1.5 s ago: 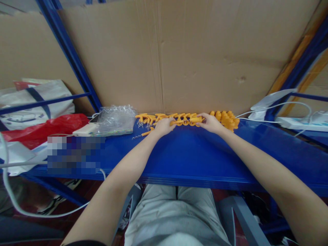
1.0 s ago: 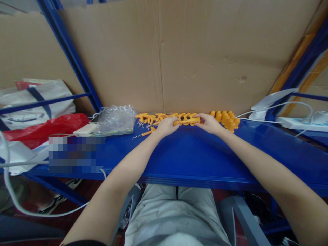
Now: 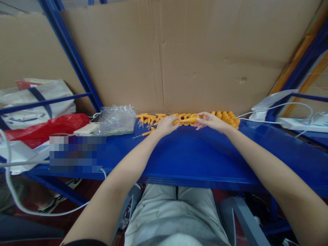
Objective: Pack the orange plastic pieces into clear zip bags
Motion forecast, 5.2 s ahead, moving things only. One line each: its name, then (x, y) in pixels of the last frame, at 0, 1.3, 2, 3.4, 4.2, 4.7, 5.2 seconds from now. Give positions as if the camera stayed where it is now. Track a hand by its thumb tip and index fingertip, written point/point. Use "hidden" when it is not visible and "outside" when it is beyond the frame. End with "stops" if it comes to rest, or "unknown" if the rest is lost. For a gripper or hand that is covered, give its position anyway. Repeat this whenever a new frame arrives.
orange T-handle corkscrew: (179, 121) (179, 121) (179, 120) (188, 117) (185, 114) (170, 112) (171, 114)
orange plastic corkscrew sleeve: (191, 120) (192, 119) (192, 118) (198, 115) (195, 110) (173, 112) (169, 120)
left hand: (178, 123)/(179, 121) (181, 122)/(178, 121) (180, 121)/(177, 120) (163, 126)/(168, 121) (160, 123)/(159, 121) stops
right hand: (193, 118)/(194, 118) (194, 121)/(195, 120) (193, 123)/(191, 116) (199, 111)/(202, 114) (193, 109)/(197, 109) (171, 116)/(172, 111) (170, 122)/(168, 117)

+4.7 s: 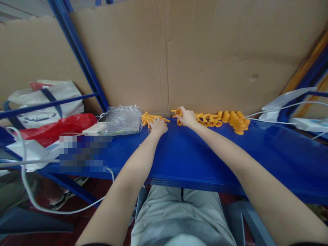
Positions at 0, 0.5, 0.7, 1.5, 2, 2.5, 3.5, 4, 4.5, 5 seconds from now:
orange plastic corkscrew sleeve: (179, 112) (174, 120) (174, 121) hidden hidden hidden hidden hidden hidden hidden
orange T-handle corkscrew: (165, 120) (165, 120) (166, 121) (172, 113) (172, 111) (173, 114) (182, 111) (182, 115) stops
left hand: (164, 125)/(164, 121) (165, 125)/(164, 122) (163, 123)/(163, 121) (171, 115)/(174, 108) (171, 119)/(175, 109) (167, 117)/(172, 111) (178, 114)/(179, 102) (180, 119)/(179, 113) (179, 119)/(178, 115) (180, 120)/(179, 116)
right hand: (177, 115)/(177, 110) (175, 122)/(173, 117) (176, 122)/(175, 118) (178, 122)/(176, 120) (177, 123)/(174, 122) (173, 123)/(173, 123) (187, 116)/(192, 124) (217, 107)/(215, 111) (228, 121)/(227, 115) (228, 121)/(226, 115)

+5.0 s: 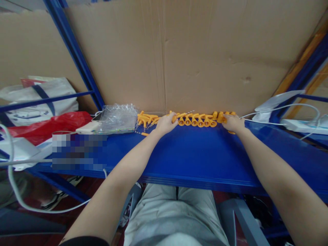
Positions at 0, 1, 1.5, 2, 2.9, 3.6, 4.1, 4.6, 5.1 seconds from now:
orange plastic corkscrew sleeve: hidden (227, 128) (217, 123) (207, 119) (201, 119) (196, 119) (195, 118) stops
right hand: (222, 121)/(221, 116) (226, 118)/(228, 118) unknown

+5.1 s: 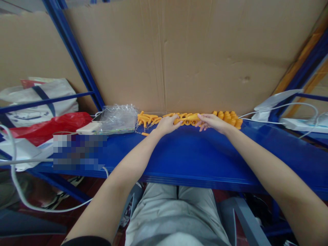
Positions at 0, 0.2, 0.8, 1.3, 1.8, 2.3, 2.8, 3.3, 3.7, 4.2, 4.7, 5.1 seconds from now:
orange T-handle corkscrew: (180, 120) (180, 120) (181, 119) (181, 120) (181, 120) (209, 106) (206, 114) stops
orange plastic corkscrew sleeve: (193, 118) (193, 116) (193, 117) (194, 119) (194, 119) (218, 109) (213, 118) stops
orange T-handle corkscrew: (145, 134) (145, 134) (145, 134) (145, 134) (145, 134) (149, 132) (153, 131) (163, 133) (169, 130) (178, 116) (177, 120) (178, 121)
left hand: (181, 121)/(178, 120) (180, 121)/(177, 121) (181, 121)/(177, 119) (182, 122)/(178, 119) (182, 122)/(179, 119) (166, 126)/(165, 124) (165, 130)/(161, 129) (167, 128)/(166, 127) (165, 131)/(170, 127) (174, 119)/(178, 111) (175, 123)/(177, 115) (177, 123)/(178, 116)
right hand: (195, 116)/(194, 119) (195, 122)/(194, 112) (194, 121)/(193, 115) (195, 112)/(197, 123) (195, 119)/(194, 118) (214, 112)/(214, 105) (211, 120)/(210, 115) (210, 121)/(210, 110) (222, 113)/(220, 104) (224, 114)/(218, 107) (217, 116)/(214, 113) (218, 115)/(216, 116)

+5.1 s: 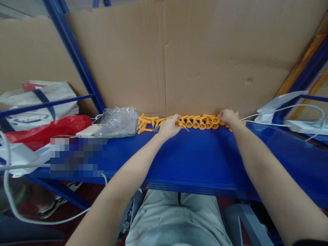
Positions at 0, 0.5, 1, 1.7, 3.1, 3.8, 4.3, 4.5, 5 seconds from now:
orange plastic corkscrew sleeve: (222, 116) (221, 110) (210, 130) (205, 125) (198, 121) stops
left hand: (178, 126)/(179, 119) (182, 125)/(180, 125) (181, 122)/(177, 127) (181, 123)/(178, 127) (182, 124)/(183, 120) (184, 123)/(182, 121) stops
right hand: (220, 117)/(218, 118) (223, 107)/(223, 106) (207, 128)/(206, 126) (203, 128)/(202, 124) (199, 126)/(198, 118) (198, 120)/(200, 122) (199, 126)/(197, 114) (199, 125)/(197, 118) (198, 121)/(197, 121)

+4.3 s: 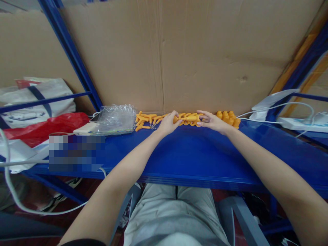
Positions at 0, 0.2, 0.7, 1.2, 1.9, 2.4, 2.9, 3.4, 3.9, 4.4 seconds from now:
orange T-handle corkscrew: (181, 119) (181, 119) (181, 120) (181, 120) (181, 119) (196, 112) (203, 112) (205, 112) stops
orange plastic corkscrew sleeve: (193, 118) (193, 118) (193, 120) (192, 120) (193, 119) (206, 110) (208, 116) (210, 117) stops
orange T-handle corkscrew: (145, 127) (145, 127) (145, 127) (145, 127) (145, 127) (145, 127) (145, 127) (146, 127) (160, 128) (174, 129)
left hand: (181, 120)/(178, 119) (181, 121)/(178, 119) (182, 121)/(178, 119) (182, 121)/(178, 119) (182, 121)/(179, 119) (170, 117)/(170, 112) unknown
right hand: (195, 123)/(194, 111) (196, 122)/(194, 115) (195, 118)/(193, 119) (193, 121)/(195, 120) (195, 115)/(195, 123) (204, 110)/(207, 107) (206, 117)/(205, 114) (207, 120)/(204, 115) (220, 112)/(215, 106) (224, 120)/(222, 115)

